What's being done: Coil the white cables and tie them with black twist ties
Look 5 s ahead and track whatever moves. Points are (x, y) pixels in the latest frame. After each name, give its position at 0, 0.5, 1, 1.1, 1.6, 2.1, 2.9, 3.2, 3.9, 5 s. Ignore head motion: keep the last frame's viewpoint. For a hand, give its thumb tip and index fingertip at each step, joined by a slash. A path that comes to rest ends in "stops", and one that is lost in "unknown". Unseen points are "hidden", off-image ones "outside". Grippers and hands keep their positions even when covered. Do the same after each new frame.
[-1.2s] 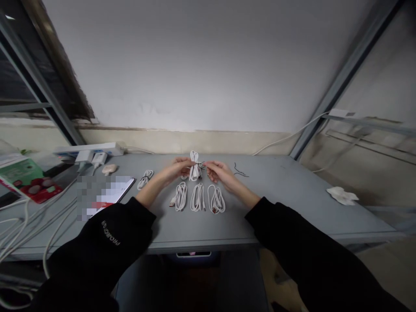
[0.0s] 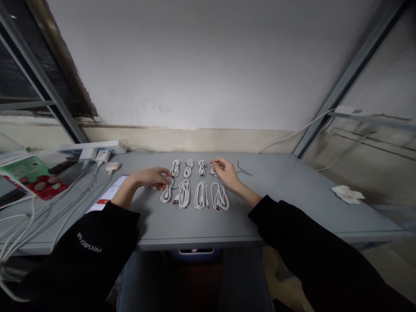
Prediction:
coiled white cable: (184, 194) (184, 194) (184, 194) (184, 194) (185, 194) (185, 179) (205, 165) (198, 168) (208, 177) (209, 175)
left hand: (174, 185)/(172, 180) (176, 184)/(174, 182) (191, 174)/(180, 180) (195, 179)/(181, 183) (193, 182)/(184, 184) (189, 165)/(184, 169) (213, 167)/(213, 163) (207, 159)/(210, 164) (208, 182)/(209, 184) (212, 178)/(210, 175)
right hand: (212, 162)/(210, 164) (211, 162)/(210, 164) (211, 163)/(210, 165) (211, 163)/(209, 166) (209, 164)/(207, 166) (206, 166)/(205, 166) (201, 175)/(199, 172) (196, 181)/(197, 172) (208, 174)/(203, 173) (211, 163)/(211, 171)

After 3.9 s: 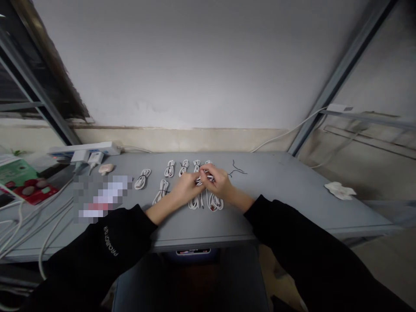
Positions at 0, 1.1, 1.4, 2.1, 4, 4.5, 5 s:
coiled white cable: (202, 178) (203, 175) (204, 172) (194, 165) stops
black twist tie: (235, 166) (235, 166) (235, 166) hidden (188, 162) stops
left hand: (203, 182)/(204, 184) (206, 178)/(205, 175) (206, 176)/(203, 180) (199, 165)/(197, 174) (197, 157)/(196, 172) (196, 159)/(196, 172) (195, 160)/(195, 172)
right hand: (201, 174)/(196, 173) (204, 163)/(205, 171) (212, 156)/(211, 165) unknown

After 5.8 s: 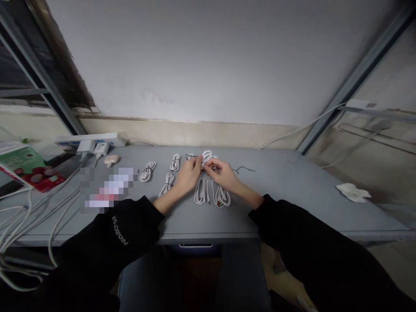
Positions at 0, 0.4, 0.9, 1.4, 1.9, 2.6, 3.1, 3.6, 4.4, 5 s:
black twist tie: (197, 159) (201, 163) (202, 164) (202, 164) (205, 162) stops
left hand: (202, 156)/(201, 169) (202, 156)/(200, 169) (208, 156)/(207, 166) (208, 156)/(208, 166) (208, 161)/(206, 162) (208, 163)/(210, 163) (209, 155)/(206, 165) (210, 156)/(206, 165) (209, 153)/(205, 169) (210, 153)/(204, 168)
right hand: (203, 167)/(205, 171) (203, 168)/(203, 171) (202, 169)/(204, 168) (203, 168)/(206, 170) (205, 164)/(208, 170) (210, 163)/(212, 169) (210, 163)/(209, 168) (209, 161)/(210, 169) (211, 163)/(205, 163) (210, 164)/(205, 165)

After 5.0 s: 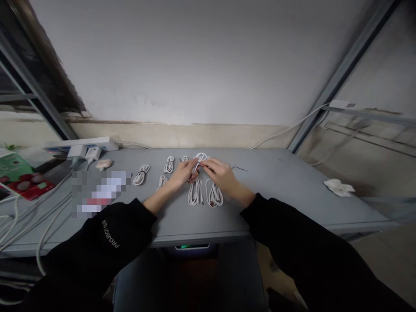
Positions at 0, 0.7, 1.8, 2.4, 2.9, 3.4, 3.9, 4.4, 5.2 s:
coiled white cable: (198, 164) (200, 161) (198, 161) (183, 186) (174, 193) stops
coiled white cable: (195, 192) (195, 192) (195, 192) (195, 192) (199, 192) (198, 181) (204, 168) (207, 162) (204, 166)
black twist tie: (198, 163) (201, 161) (197, 162) (185, 183) (182, 183) hidden hidden hidden hidden
left hand: (202, 154)/(197, 170) (202, 158)/(201, 166) (201, 159)/(197, 165) (187, 178)/(185, 180) (182, 173)/(178, 175) (196, 157)/(194, 157) (202, 163)/(194, 150) (198, 166)/(198, 166) (194, 162)/(199, 160)
right hand: (202, 166)/(197, 167) (202, 158)/(205, 162) (202, 157)/(203, 162) (194, 180)/(196, 180) (200, 181)/(200, 180) (200, 167)/(201, 167) (216, 152)/(220, 153) (227, 148)/(232, 142) (216, 149)/(219, 145)

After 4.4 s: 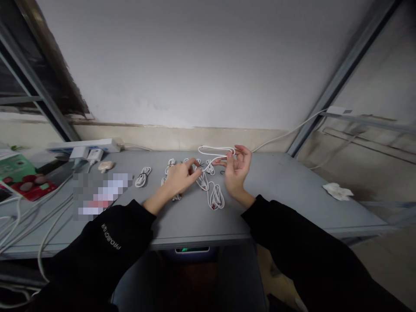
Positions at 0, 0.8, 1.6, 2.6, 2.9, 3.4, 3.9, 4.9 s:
coiled white cable: (210, 165) (207, 169) (203, 167) (202, 175) (203, 182) (205, 175) (195, 164) (208, 176)
black twist tie: hidden hidden hidden hidden hidden hidden (225, 173) (208, 164)
left hand: (200, 169)/(200, 168) (196, 165)/(201, 162) (199, 162)/(191, 144) (210, 184)/(206, 184) (211, 196)/(202, 197) (212, 177)/(212, 181) (203, 161)/(198, 173) (215, 184)/(207, 190)
right hand: (228, 152)/(234, 146) (218, 153)/(220, 148) (207, 159)/(205, 159) (204, 174)/(196, 163) (198, 179)/(197, 179) (204, 162)/(213, 173) (228, 173)/(228, 172) (207, 163)/(207, 165)

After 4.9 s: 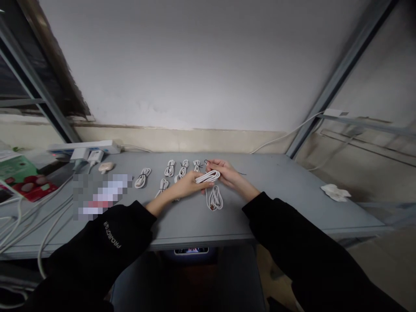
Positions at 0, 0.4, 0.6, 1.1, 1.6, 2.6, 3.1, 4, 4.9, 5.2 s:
coiled white cable: (207, 177) (205, 173) (203, 171) (201, 166) (198, 164) (204, 170) (203, 171) (204, 174) (200, 183) (200, 186)
black twist tie: (206, 165) (202, 172) (201, 171) (199, 167) (202, 169) (206, 167) (204, 170) hidden (201, 176) (200, 178)
left hand: (214, 184)/(206, 191) (211, 180)/(202, 185) (210, 177)/(208, 175) (204, 171)/(205, 167) (202, 165)/(202, 170) (209, 175)/(206, 184) (204, 173)/(203, 182) (195, 177)/(199, 176) (208, 178)/(204, 175) (206, 179)/(203, 175)
right hand: (206, 164)/(206, 166) (203, 169)/(203, 166) (203, 169)/(203, 168) (204, 169)/(206, 170) (204, 169)/(203, 167) (205, 172)/(205, 168) (203, 168)/(204, 171) (204, 172)/(200, 168) (199, 169)/(202, 169) (199, 170)/(201, 171)

